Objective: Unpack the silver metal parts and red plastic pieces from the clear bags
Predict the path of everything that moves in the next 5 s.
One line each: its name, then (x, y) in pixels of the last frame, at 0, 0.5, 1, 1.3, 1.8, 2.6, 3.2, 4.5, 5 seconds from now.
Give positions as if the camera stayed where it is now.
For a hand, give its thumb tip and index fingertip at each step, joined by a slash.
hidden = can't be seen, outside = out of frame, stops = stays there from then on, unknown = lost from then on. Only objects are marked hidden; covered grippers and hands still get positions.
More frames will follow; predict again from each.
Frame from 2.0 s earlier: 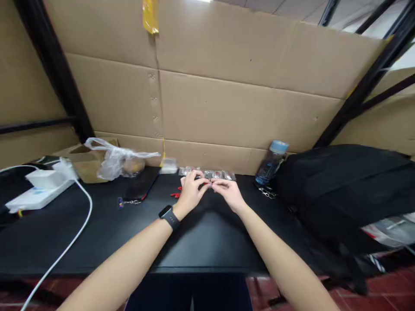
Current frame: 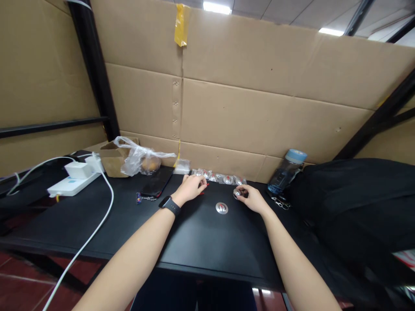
round silver metal disc: (222, 208) (222, 208) (222, 208) (222, 208) (222, 208) (222, 208) (222, 208) (225, 191) (223, 192)
round silver metal disc: (239, 192) (227, 187) (225, 187) (223, 188) (223, 188) (224, 188) (224, 192) stops
small red plastic piece: (206, 182) (220, 188) (220, 187) (219, 188) (220, 188) (222, 187) hidden (218, 189) (218, 191)
left hand: (205, 185)/(206, 186) (221, 189)/(220, 192) (220, 189)/(220, 190) (220, 190)/(220, 191) (221, 189)/(221, 189) (221, 189)/(221, 189) (225, 194)/(225, 192) (221, 190)/(222, 190) (219, 191)/(220, 191)
right hand: (238, 197)/(236, 190) (224, 193)/(224, 184) (223, 194)/(223, 187) (222, 195)/(223, 188) (223, 192)/(224, 188) (224, 192)/(225, 190) (225, 191)/(225, 194) (226, 189)/(225, 189) (225, 192)/(221, 184)

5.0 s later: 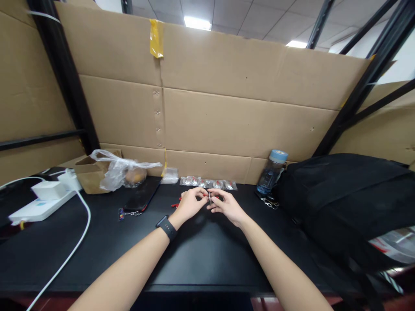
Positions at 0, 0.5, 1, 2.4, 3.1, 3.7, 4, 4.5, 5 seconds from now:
round silver metal disc: (211, 198) (211, 196) (214, 195) (229, 190) (222, 208) (218, 210) (216, 208) hidden hidden
round silver metal disc: (209, 198) (210, 196) (213, 195) (228, 190) (220, 208) (216, 210) (215, 208) hidden hidden
small clear plastic bag: hidden hidden (170, 177) (214, 197) (212, 200) (213, 201) (213, 202) (215, 207) (216, 208)
left hand: (207, 198)/(209, 197) (200, 193)/(202, 190) (169, 182)/(173, 175) (212, 202)/(215, 200) (211, 222)/(219, 214) (211, 228)/(221, 220) (210, 228)/(220, 220) (207, 225)/(217, 226) (209, 207)/(209, 208)
right hand: (212, 198)/(209, 190) (210, 204)/(210, 190) (213, 203)/(213, 189) (225, 194)/(226, 183) (224, 215)/(225, 210) (221, 215)/(219, 211) (219, 211)/(219, 206) (216, 205)/(217, 197) (221, 211)/(220, 207)

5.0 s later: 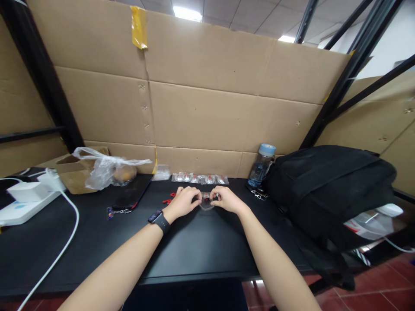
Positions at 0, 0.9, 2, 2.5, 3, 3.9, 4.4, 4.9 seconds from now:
small clear plastic bag: (206, 201) (206, 200) (207, 182) (204, 178) (220, 179) stops
round silver metal disc: hidden hidden (219, 194) (219, 194) (218, 193) (201, 188) (200, 190) (201, 202)
small red plastic piece: hidden hidden (181, 198) (182, 198) (195, 194) (198, 189) (199, 190) (200, 196)
left hand: (200, 201)/(200, 202) (199, 200)/(200, 205) (180, 187)/(182, 186) (182, 198)/(182, 198) (195, 196)/(196, 194) (198, 190)/(198, 191) (199, 189)/(200, 190) (188, 191)/(192, 188)
right hand: (212, 204)/(211, 201) (216, 205)/(206, 199) (211, 184)/(210, 180) (209, 179)/(210, 174) (219, 198)/(217, 192) (200, 197)/(201, 187) (202, 192)/(203, 193) (204, 198)/(204, 200)

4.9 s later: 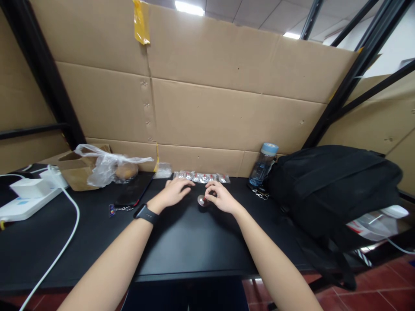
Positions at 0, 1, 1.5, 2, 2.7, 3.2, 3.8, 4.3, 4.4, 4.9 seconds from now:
round silver metal disc: (202, 200) (205, 208) (205, 208) (205, 208) (205, 208) (205, 208) (204, 206) (204, 189) (203, 188) (200, 192)
round silver metal disc: hidden (221, 190) (211, 186) (204, 187) (204, 187) (202, 191) (196, 194) (200, 187) (201, 188) (199, 192)
small red plastic piece: (202, 195) (205, 207) (205, 207) (205, 207) (205, 207) (205, 207) (206, 197) (207, 189) (205, 188) (205, 192)
small red plastic piece: hidden (189, 187) (196, 190) (199, 187) (201, 187) (198, 189) (194, 192) (197, 187) (198, 188) (196, 191)
left hand: (189, 189)/(194, 186) (190, 190)/(190, 190) (197, 191)/(197, 190) (200, 187)/(200, 188) (202, 188)/(201, 188) (203, 194)/(204, 191) (195, 193)/(195, 194) (198, 188)/(199, 188) (200, 189)/(200, 189) (198, 191)/(200, 192)
right hand: (206, 197)/(205, 198) (220, 196)/(218, 188) (210, 193)/(210, 183) (202, 195)/(204, 188) (204, 189)/(204, 190) (205, 191)/(205, 193) (206, 206)/(203, 206) (205, 189)/(205, 189) (204, 190)/(204, 190) (200, 195)/(200, 184)

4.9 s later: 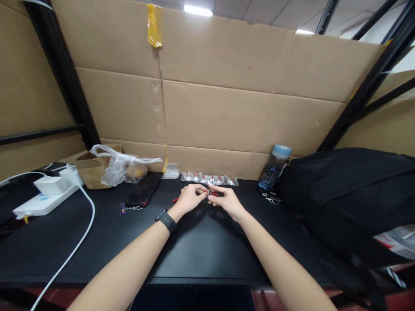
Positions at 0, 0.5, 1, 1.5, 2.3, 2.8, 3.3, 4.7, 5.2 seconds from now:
round silver metal disc: (209, 194) (219, 187) (226, 183) (229, 188) (222, 202) hidden hidden hidden hidden
round silver metal disc: (208, 194) (218, 187) (225, 183) (228, 188) (220, 202) hidden hidden hidden hidden
small clear plastic bag: hidden (173, 171) (175, 166) (215, 196) (214, 196) (216, 200) (216, 199) (214, 195) (230, 178)
small red plastic piece: (214, 194) (224, 188) (231, 184) (234, 190) hidden hidden hidden hidden hidden
small red plastic piece: (205, 193) (215, 187) (222, 184) hidden hidden hidden hidden hidden hidden
left hand: (207, 193)/(209, 194) (171, 178)/(172, 177) (175, 171)/(176, 171) (212, 208)/(214, 205) (212, 217)/(222, 212) (209, 218)/(220, 215) (209, 202)/(210, 198) (206, 194)/(206, 196) (184, 189)/(185, 187)
right hand: (209, 197)/(209, 185) (216, 195)/(217, 181) (224, 189)/(225, 177) (226, 196)/(225, 184) (223, 211)/(224, 203) (217, 199)/(220, 192) (221, 201)/(219, 194) (218, 199)/(214, 191) (236, 182)/(237, 175)

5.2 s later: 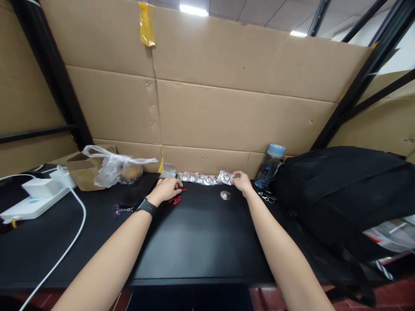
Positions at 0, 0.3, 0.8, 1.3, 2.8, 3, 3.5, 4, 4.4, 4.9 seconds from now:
round silver metal disc: (225, 195) (225, 195) (226, 193) (211, 185) (210, 187) (209, 189) (204, 197) (209, 214) stops
small red plastic piece: (184, 191) (183, 190) (190, 184) (206, 187) (206, 187) (208, 190) (207, 197) (209, 213) stops
small red plastic piece: hidden hidden hidden hidden hidden hidden hidden (176, 200) (176, 197) (199, 189)
left hand: (180, 190)/(181, 188) (184, 190)/(184, 190) (190, 186)/(190, 189) (207, 190)/(206, 187) (206, 189)/(207, 189) (206, 190)/(208, 191) (205, 198)/(208, 193) (175, 200)/(174, 199) (171, 198)/(172, 198) (198, 188)/(199, 189)
right hand: (231, 182)/(233, 175) (229, 181)/(232, 176) (225, 198)/(225, 193) (212, 191)/(213, 184) (209, 191)/(210, 191) (209, 191)/(209, 194) (212, 195)/(211, 197) (225, 199)/(219, 193) (224, 200)/(220, 193) (222, 195)/(220, 186)

